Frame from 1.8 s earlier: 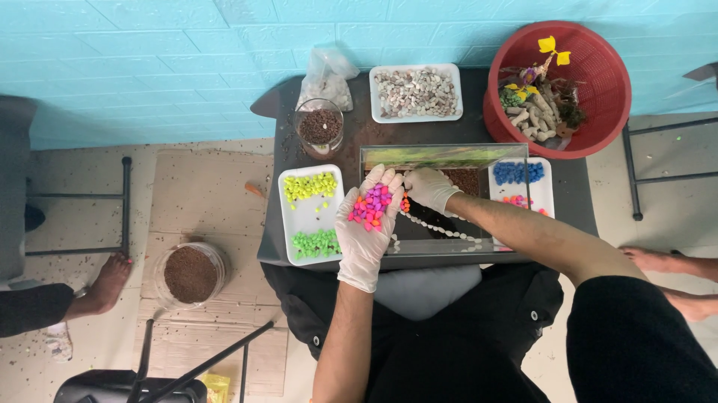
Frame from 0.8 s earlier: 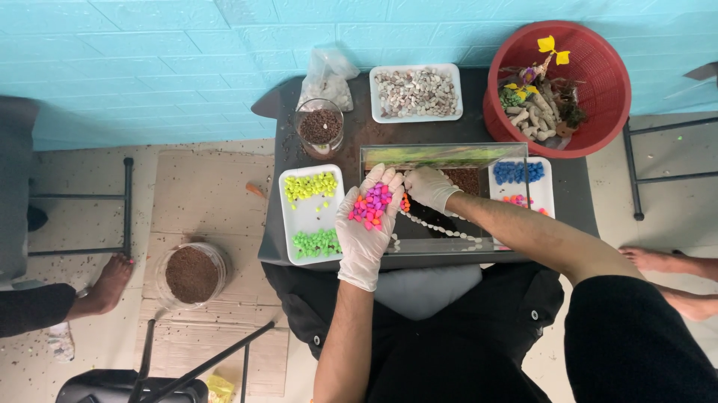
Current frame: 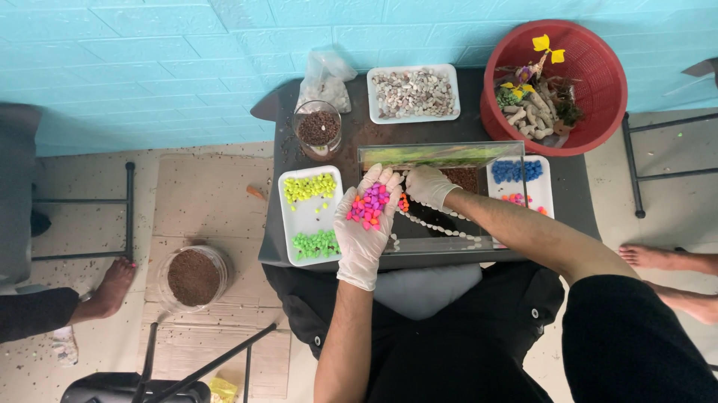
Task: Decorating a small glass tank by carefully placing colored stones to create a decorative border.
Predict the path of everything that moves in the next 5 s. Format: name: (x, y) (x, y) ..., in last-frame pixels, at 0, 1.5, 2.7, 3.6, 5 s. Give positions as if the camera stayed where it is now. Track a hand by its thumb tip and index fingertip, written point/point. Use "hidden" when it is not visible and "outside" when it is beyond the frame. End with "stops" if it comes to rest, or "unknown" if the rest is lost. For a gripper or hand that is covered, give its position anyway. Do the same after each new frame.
right hand: (401, 193)/(413, 194) (417, 188)/(419, 190) (384, 201)/(381, 192) (369, 192)/(375, 185) (382, 190)/(380, 187)

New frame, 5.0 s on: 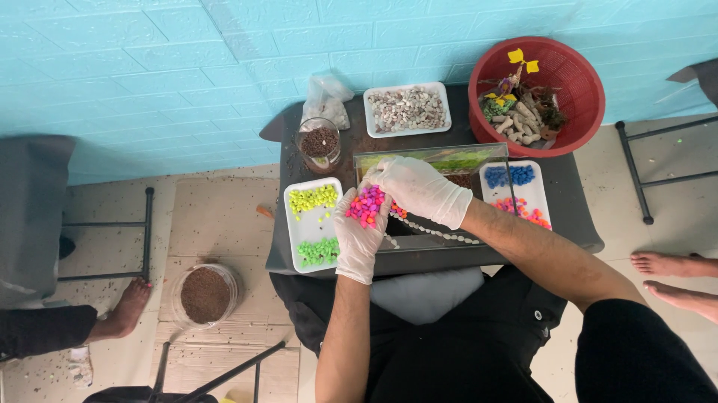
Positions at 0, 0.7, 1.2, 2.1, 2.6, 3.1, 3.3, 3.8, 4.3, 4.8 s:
left hand: (353, 186)/(366, 181) (352, 190)/(371, 168) stops
right hand: (378, 189)/(376, 187) (420, 201)/(418, 198) (403, 205)/(414, 200) (412, 206)/(410, 203) (410, 207)/(407, 208) (409, 204)/(406, 206) (409, 207)/(406, 208) (408, 210)/(410, 204) (407, 210)/(408, 207) (402, 206)/(412, 208)

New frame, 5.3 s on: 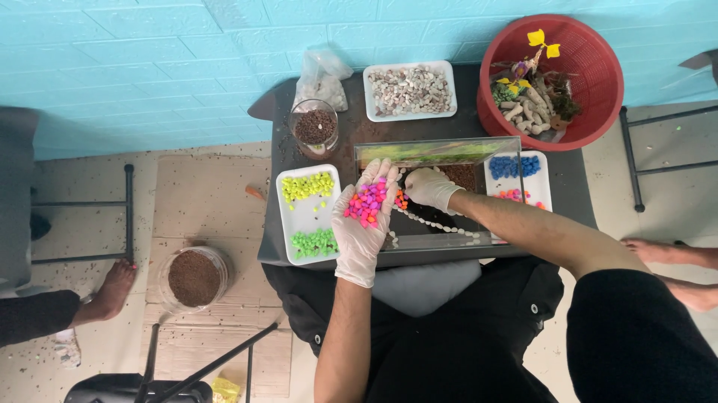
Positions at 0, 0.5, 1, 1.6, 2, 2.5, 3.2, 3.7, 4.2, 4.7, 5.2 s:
handful of pink, purple and orange stones: (367, 203) (365, 202) (366, 202) (362, 211) (364, 215) (362, 213) (362, 217) (364, 202) stops
small pink stone: hidden hidden hidden hidden hidden hidden hidden (391, 194) (400, 196) (405, 197) (408, 198)
left hand: (351, 186)/(374, 162) (351, 186)/(372, 162) (354, 184)/(374, 162) (352, 183)/(373, 159) (342, 172)/(382, 167) (344, 179)/(358, 185) (352, 178)/(355, 203) (350, 180)/(370, 165) stops
right hand: (402, 191)/(403, 191) (409, 185)/(408, 187) (401, 194)/(395, 190) (365, 209)/(356, 198) (361, 207)/(354, 198) (360, 202)/(355, 198) (353, 200)/(358, 195) (396, 188)/(390, 188) (411, 192)/(412, 192) (405, 205)/(414, 201) (410, 203)/(418, 198)

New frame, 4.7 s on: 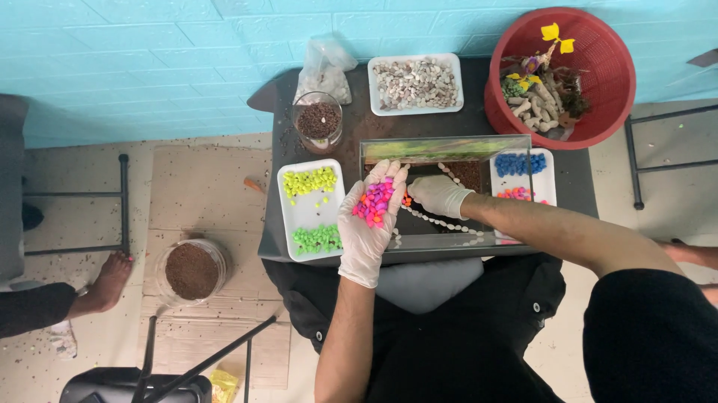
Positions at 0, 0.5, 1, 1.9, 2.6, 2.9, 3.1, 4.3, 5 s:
right hand: (410, 203)/(419, 199) (415, 201)/(423, 196) (418, 204)/(422, 204) (419, 193)/(417, 195) (394, 199)/(390, 190) (380, 209)/(373, 197) (376, 217)/(372, 209) (419, 190)/(416, 191) (410, 191)/(409, 197)

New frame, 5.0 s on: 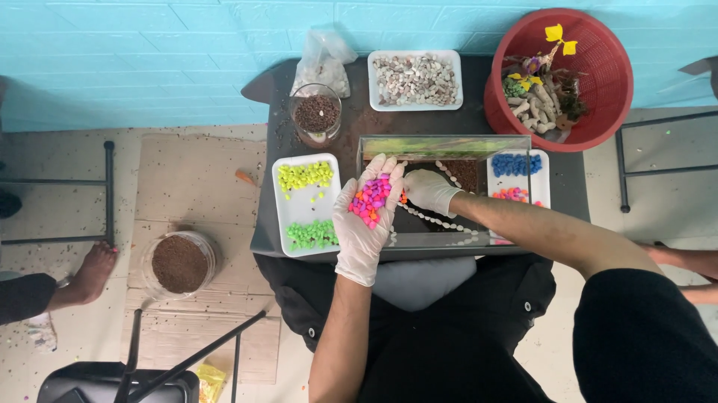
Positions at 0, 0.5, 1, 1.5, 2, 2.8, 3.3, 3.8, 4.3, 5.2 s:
right hand: (407, 190)/(406, 196) (408, 193)/(406, 199) (414, 196)/(417, 200) (414, 199)/(420, 198) (416, 204)/(421, 201) (419, 205)/(425, 200) (420, 191)/(423, 192) (431, 180)/(427, 174) (424, 183)/(424, 184) (414, 192)/(424, 187)

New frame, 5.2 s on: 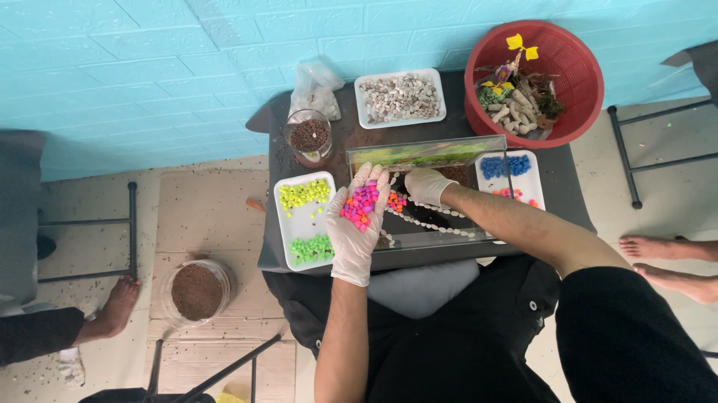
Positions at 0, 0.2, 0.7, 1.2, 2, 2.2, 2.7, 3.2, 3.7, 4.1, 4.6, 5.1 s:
handful of pink, purple and orange stones: (360, 205) (360, 206) (360, 205) (360, 205) (355, 215) (354, 220) (357, 220) stops
right hand: (408, 201)/(418, 195) (416, 204)/(423, 197) (415, 204)/(421, 202) (416, 196)/(423, 195) (359, 207)/(354, 199) (354, 208)/(350, 202) (358, 209)/(365, 205) (354, 205)/(359, 202) (357, 199)/(372, 202) (355, 203)/(372, 204) (361, 207)/(369, 206) (356, 200)/(365, 201)

